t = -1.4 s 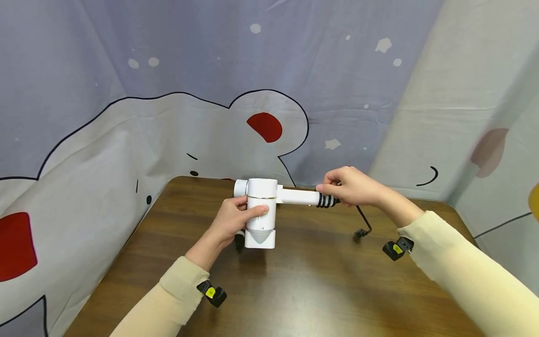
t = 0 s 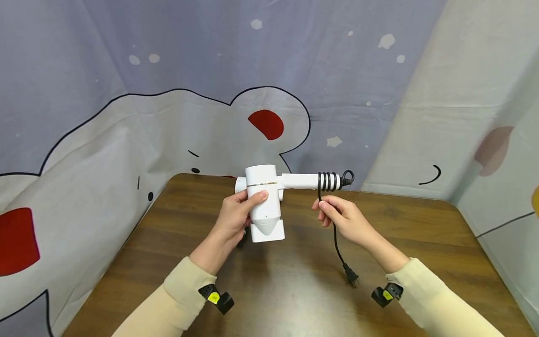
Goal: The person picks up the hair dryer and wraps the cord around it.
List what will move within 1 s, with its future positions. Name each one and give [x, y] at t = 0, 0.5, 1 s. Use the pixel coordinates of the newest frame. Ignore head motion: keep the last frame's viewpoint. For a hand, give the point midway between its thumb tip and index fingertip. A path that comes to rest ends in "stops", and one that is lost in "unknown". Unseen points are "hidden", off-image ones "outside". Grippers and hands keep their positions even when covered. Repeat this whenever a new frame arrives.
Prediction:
white hair dryer with black cord: [269, 187] [270, 190] [276, 198]
left hand: [265, 193] [266, 198] [270, 206]

